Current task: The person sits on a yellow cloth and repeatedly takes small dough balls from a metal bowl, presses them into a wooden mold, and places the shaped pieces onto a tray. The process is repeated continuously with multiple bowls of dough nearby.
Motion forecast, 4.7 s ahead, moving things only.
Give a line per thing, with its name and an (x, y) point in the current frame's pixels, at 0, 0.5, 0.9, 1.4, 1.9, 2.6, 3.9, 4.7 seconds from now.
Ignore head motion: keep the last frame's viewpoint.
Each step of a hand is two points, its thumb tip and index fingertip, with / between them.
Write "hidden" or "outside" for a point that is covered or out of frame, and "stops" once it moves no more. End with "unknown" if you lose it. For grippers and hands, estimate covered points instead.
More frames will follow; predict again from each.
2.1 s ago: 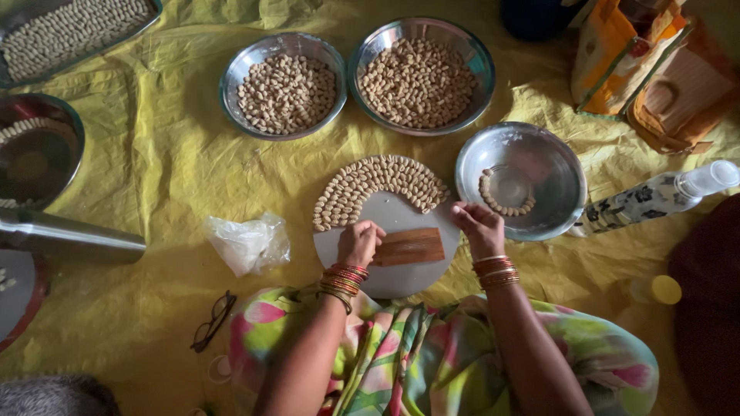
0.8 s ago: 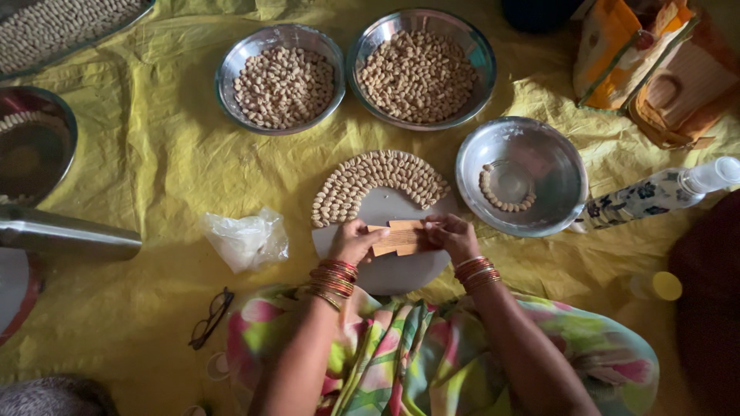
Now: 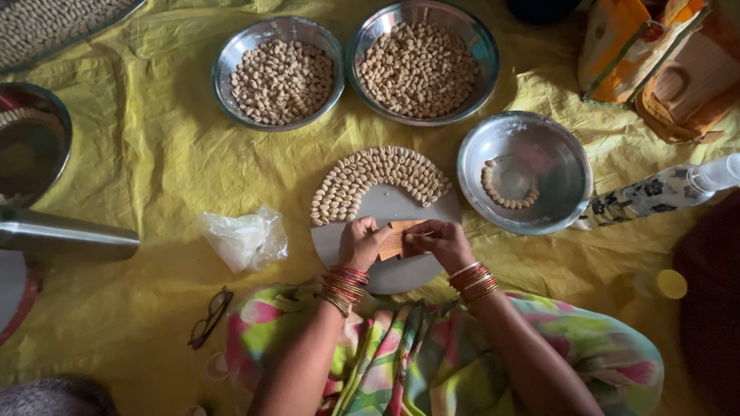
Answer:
small beige dough piece: (408, 238) (410, 235) (413, 233) (419, 232) (427, 232) hidden hidden hidden
right hand: (411, 238)/(408, 234) (414, 235)/(415, 231) (418, 233)/(418, 230) (421, 231)/(422, 228) (432, 231)/(432, 230) (435, 235)/(435, 224) (481, 197)/(473, 193) (537, 178)/(534, 173)

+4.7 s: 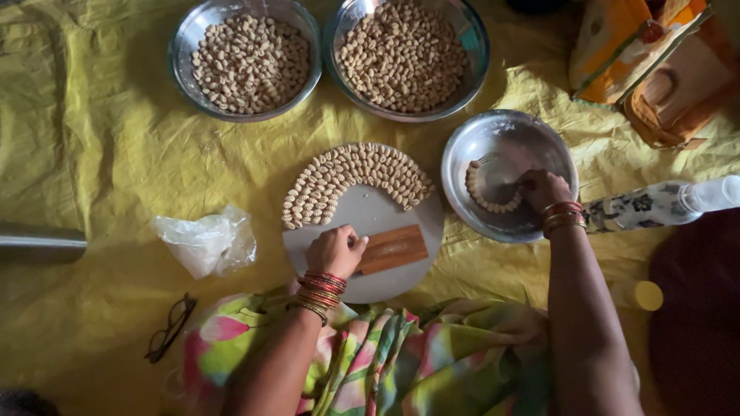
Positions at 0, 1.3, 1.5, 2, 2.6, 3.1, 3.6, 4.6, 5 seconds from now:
small beige dough piece: hidden hidden hidden hidden hidden (425, 230) (419, 234) (421, 231) (402, 240)
left hand: (367, 238)/(355, 244) (389, 241)/(392, 218) (395, 245)/(404, 224) (390, 252)/(396, 257) (382, 250)/(387, 254) (360, 251)/(366, 249) (342, 254)/(324, 238) (361, 243)/(353, 238) (363, 245)/(350, 251)
right hand: (524, 186)/(521, 181) (389, 269)/(391, 249) (390, 267)/(392, 253) (396, 266)/(391, 264) (392, 257)/(391, 256) (435, 235)/(429, 226) (420, 234)/(418, 232) (424, 228)/(414, 234) (406, 242)/(402, 242)

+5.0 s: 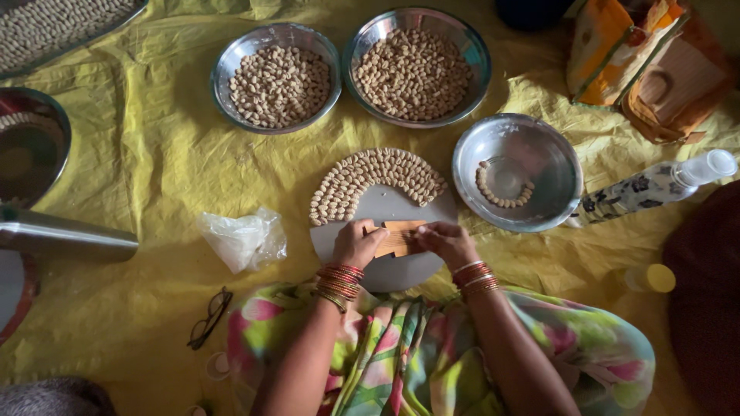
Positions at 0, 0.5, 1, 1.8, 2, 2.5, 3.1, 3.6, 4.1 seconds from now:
small beige dough piece: (421, 230) (405, 238) (409, 238) (419, 236) (422, 236) (429, 237) hidden hidden hidden
left hand: (386, 230)/(374, 238) (387, 229)/(373, 238) (386, 230)/(374, 236) (386, 231)/(374, 237) (384, 231)/(372, 237) (371, 211)/(367, 234) (361, 220)/(351, 230) (368, 237)/(351, 227) (384, 232)/(370, 225)
right hand: (424, 230)/(421, 232) (408, 239)/(408, 235) (412, 236)/(413, 233) (421, 234)/(423, 233) (423, 234)/(426, 233) (429, 234)/(429, 233) (431, 236)/(430, 232) (458, 216)/(451, 220) (521, 171)/(515, 166)

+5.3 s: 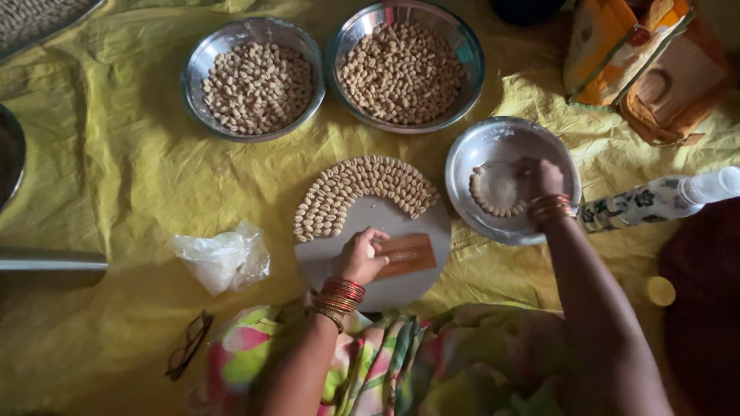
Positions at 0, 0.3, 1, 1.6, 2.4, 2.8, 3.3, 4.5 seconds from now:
left hand: (385, 260)/(382, 242) (385, 241)/(385, 219) (395, 246)/(410, 242) (393, 252)/(399, 260) (376, 256)/(381, 237) (360, 240)/(360, 242) (346, 262)/(344, 250) (352, 251)/(353, 252)
right hand: (521, 169)/(514, 164) (434, 219)/(433, 212) (400, 268)/(400, 259) (404, 261)/(401, 257) (441, 231)/(441, 224) (432, 234)/(434, 226) (433, 228)/(429, 231) (392, 268)/(395, 263)

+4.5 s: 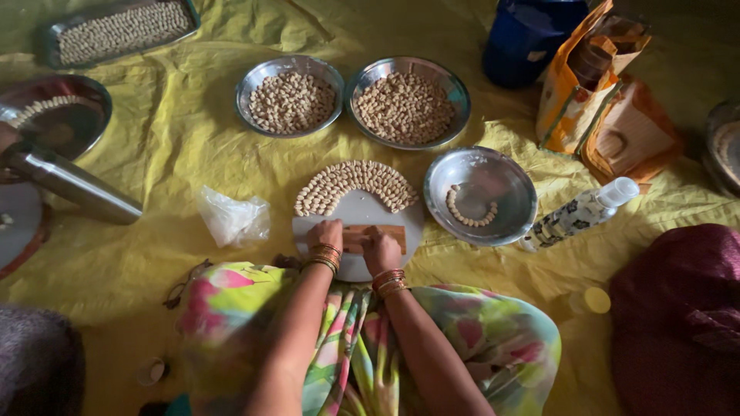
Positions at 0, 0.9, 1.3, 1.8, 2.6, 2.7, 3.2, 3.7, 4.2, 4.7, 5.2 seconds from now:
ridged wooden paddle mold: (369, 239) (358, 238) (357, 236) (360, 237) (356, 239) (355, 242) (350, 242) (342, 238) (339, 239) (340, 241) (341, 244)
small beige dough piece: hidden hidden hidden hidden hidden hidden (396, 230) hidden hidden hidden (360, 248)
left hand: (335, 226)/(337, 230) (326, 223)/(326, 224) (328, 234)/(322, 228) (341, 227)/(325, 230) (346, 230)/(338, 241) (346, 232)/(337, 243) (343, 240)/(335, 247) (333, 234)/(326, 236) stops
right hand: (363, 237)/(366, 235) (372, 238)/(373, 236) (388, 235)/(390, 231) (390, 229)/(395, 231) (389, 232)/(388, 233) (391, 233)/(389, 233) (396, 231)/(398, 225) (354, 245)/(352, 242) (354, 247)/(350, 242) (358, 245)/(357, 244) (365, 246)/(365, 246)

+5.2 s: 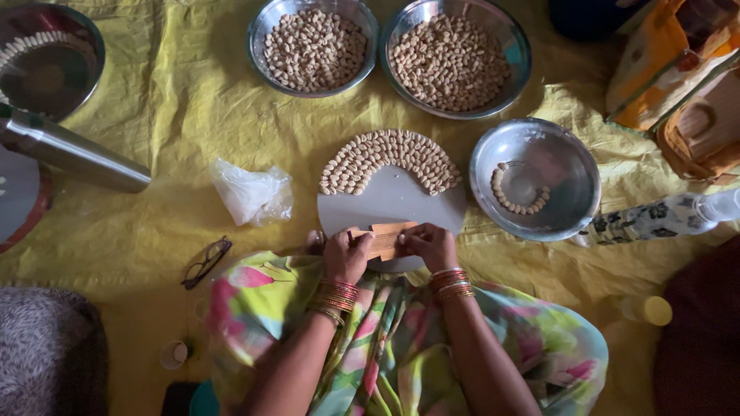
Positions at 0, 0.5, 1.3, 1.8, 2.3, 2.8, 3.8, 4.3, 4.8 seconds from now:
ridged wooden paddle mold: (383, 240) (383, 241) (403, 236) (409, 233) (412, 232) (408, 231) (412, 237) stops
left hand: (371, 233)/(361, 232) (371, 232)/(363, 234) (374, 225)/(364, 234) (377, 232)/(363, 234) (377, 233)/(365, 239) (369, 232)/(357, 230) (406, 251)/(417, 250) (396, 256)/(405, 253) (391, 256)/(389, 229)
right hand: (407, 237)/(407, 236) (418, 237)/(415, 234) (498, 171)/(501, 170) (520, 159)/(522, 155) (517, 161)/(512, 151) (527, 167)/(520, 145) (408, 264)/(406, 255) (412, 258)/(410, 254) (460, 223)/(461, 215)

